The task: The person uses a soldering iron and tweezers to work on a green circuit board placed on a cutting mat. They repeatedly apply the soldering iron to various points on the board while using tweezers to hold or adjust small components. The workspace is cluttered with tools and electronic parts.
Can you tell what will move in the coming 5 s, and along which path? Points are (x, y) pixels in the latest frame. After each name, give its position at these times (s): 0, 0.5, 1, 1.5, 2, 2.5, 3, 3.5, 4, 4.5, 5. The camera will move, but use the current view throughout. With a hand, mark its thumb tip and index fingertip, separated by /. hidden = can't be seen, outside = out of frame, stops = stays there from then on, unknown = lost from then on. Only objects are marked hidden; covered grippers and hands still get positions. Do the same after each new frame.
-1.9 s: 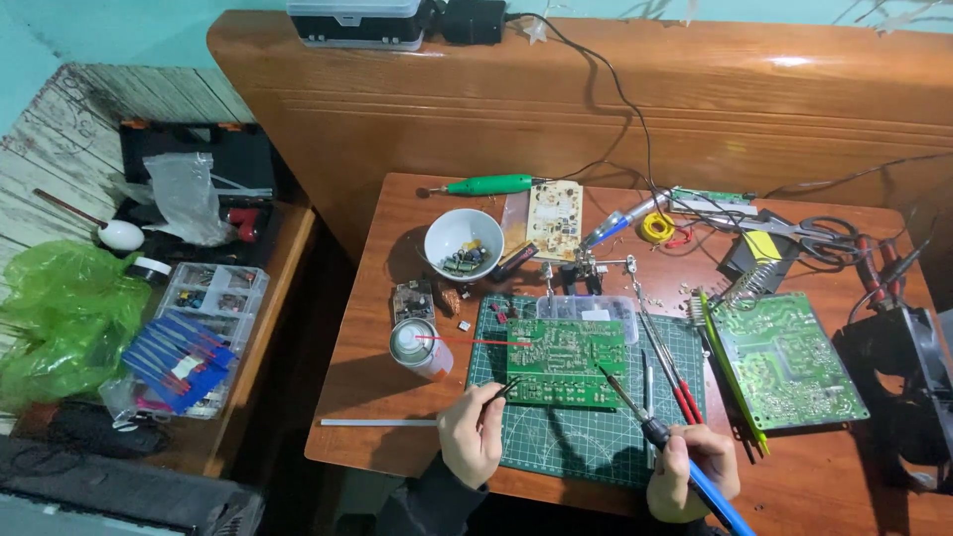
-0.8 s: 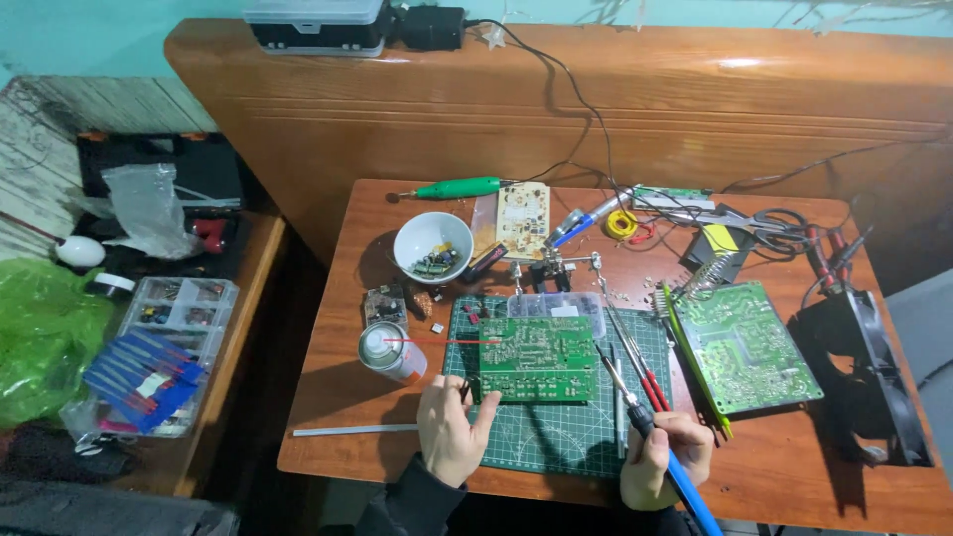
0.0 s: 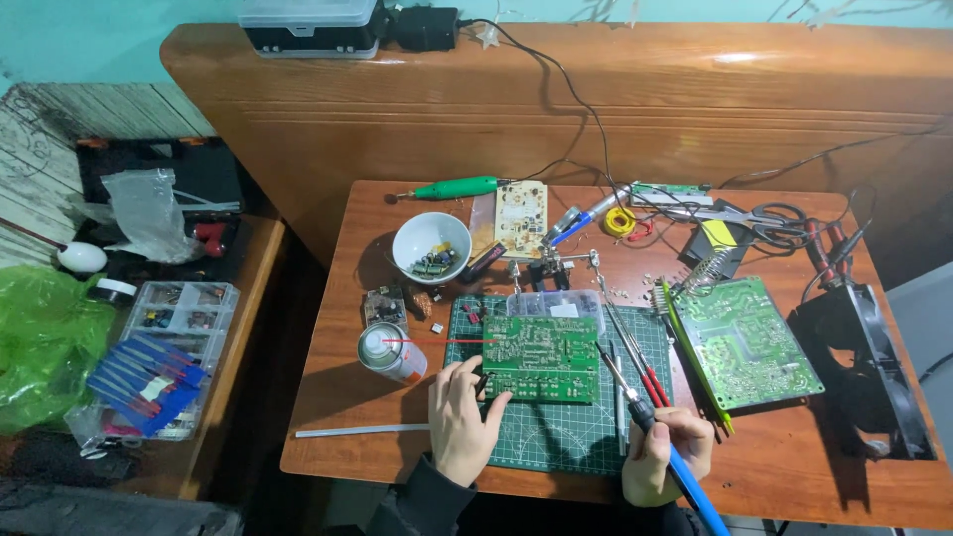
black tweezers: (481, 386) (485, 399) (547, 394) (536, 390) (525, 386) stops
left hand: (506, 394)/(480, 390) (490, 412)/(489, 405) (561, 393)/(543, 395) (548, 396)/(543, 387) (515, 382)/(549, 370) (515, 385)/(546, 380) (519, 390)/(550, 378) (518, 388)/(549, 382) (519, 389)/(555, 376) (526, 387)/(551, 380) (516, 389)/(549, 379)

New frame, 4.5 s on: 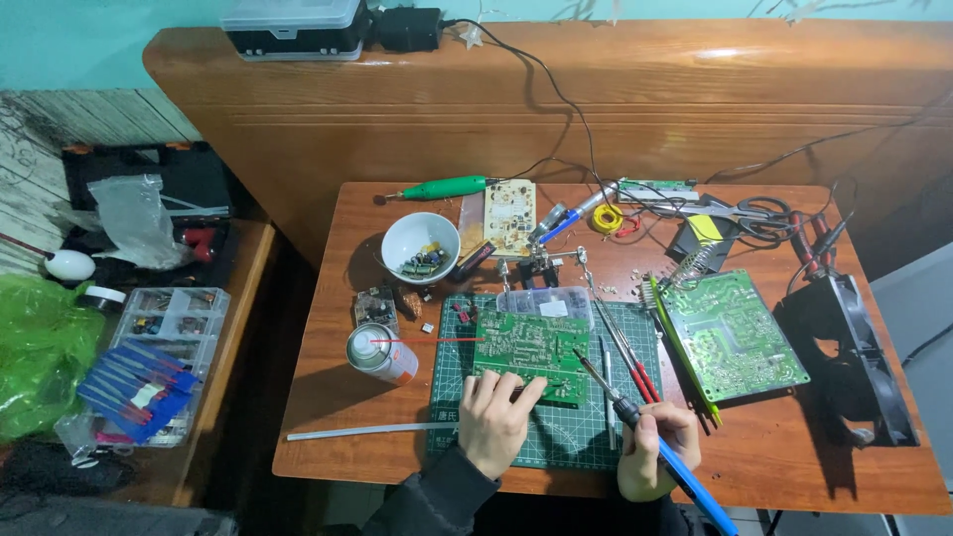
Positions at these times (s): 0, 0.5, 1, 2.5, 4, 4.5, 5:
blue-handled soldering iron: (649, 438) (649, 438) (648, 436) (642, 436) (640, 454) stops
black tweezers: (517, 393) (518, 390) (490, 405) (479, 422) (480, 391) (532, 388) (532, 389)
small green rectangular circuit board: (530, 357) (531, 357) (530, 357) (528, 358) (511, 351) stops
left hand: (515, 385)/(540, 376) (505, 387)/(538, 376) (489, 393)/(515, 389) (494, 419)/(502, 400) (493, 386)/(473, 392) (527, 396)/(515, 389) (511, 390)/(511, 383)
right hand: (647, 417)/(645, 422) (646, 417)/(644, 422) (647, 417)/(645, 420) (636, 411)/(634, 416) (630, 430)/(632, 438) (620, 432)/(632, 432) (628, 426)/(631, 442)

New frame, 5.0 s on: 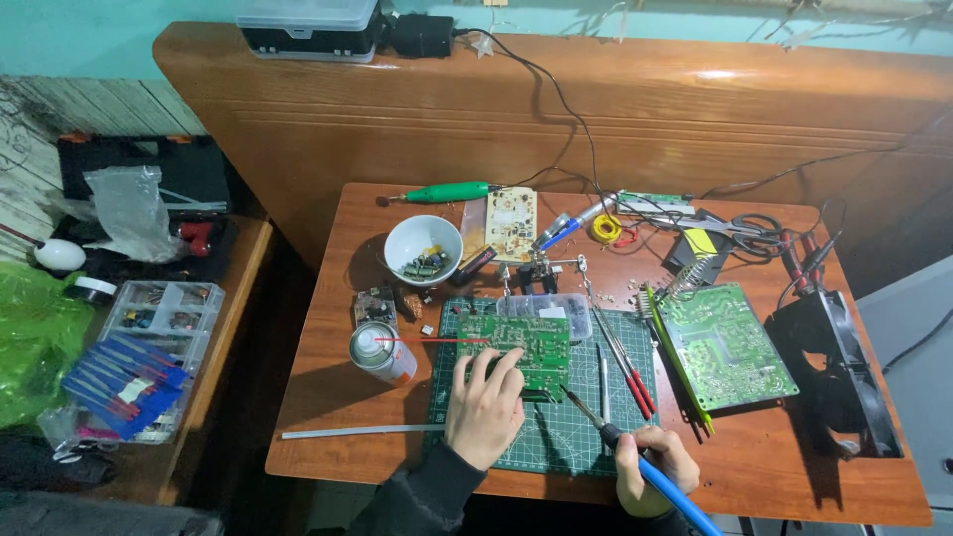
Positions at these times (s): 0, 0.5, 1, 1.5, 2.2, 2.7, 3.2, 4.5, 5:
blue-handled soldering iron: (636, 459) (633, 458) (622, 464) (613, 462) (619, 465) (618, 465) (618, 466) (619, 462) (628, 460)
left hand: (511, 393)/(511, 386) (523, 402)/(510, 402) (530, 401)/(514, 403) (530, 402)/(514, 402) (528, 402)/(515, 402) (529, 404)/(516, 403) (529, 404)/(515, 404) (528, 405)/(514, 403) (537, 415)/(507, 408)
right hand: (626, 431)/(629, 447) (621, 432)/(629, 444) (610, 438)/(616, 456) (598, 437)/(607, 454) (605, 440)/(613, 460) (603, 438)/(611, 456) (603, 440)/(609, 458) (606, 438)/(612, 456) (622, 439)/(624, 451)

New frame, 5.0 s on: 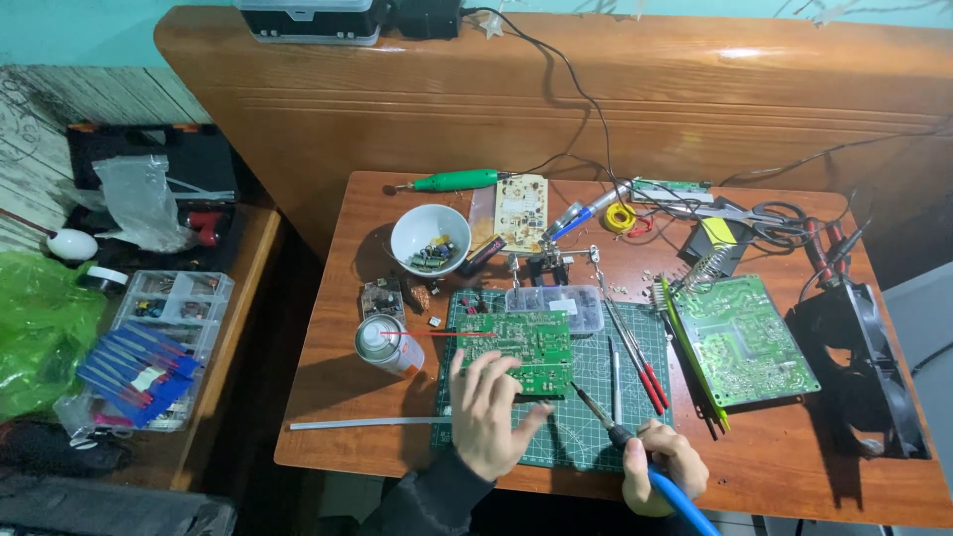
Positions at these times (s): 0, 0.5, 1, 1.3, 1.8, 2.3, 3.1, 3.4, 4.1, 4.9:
left hand: (546, 411)/(516, 402) (480, 402)/(485, 384) (491, 401)/(493, 392) (490, 403)/(491, 390) (491, 400)/(492, 393) (534, 395)/(538, 388) stops

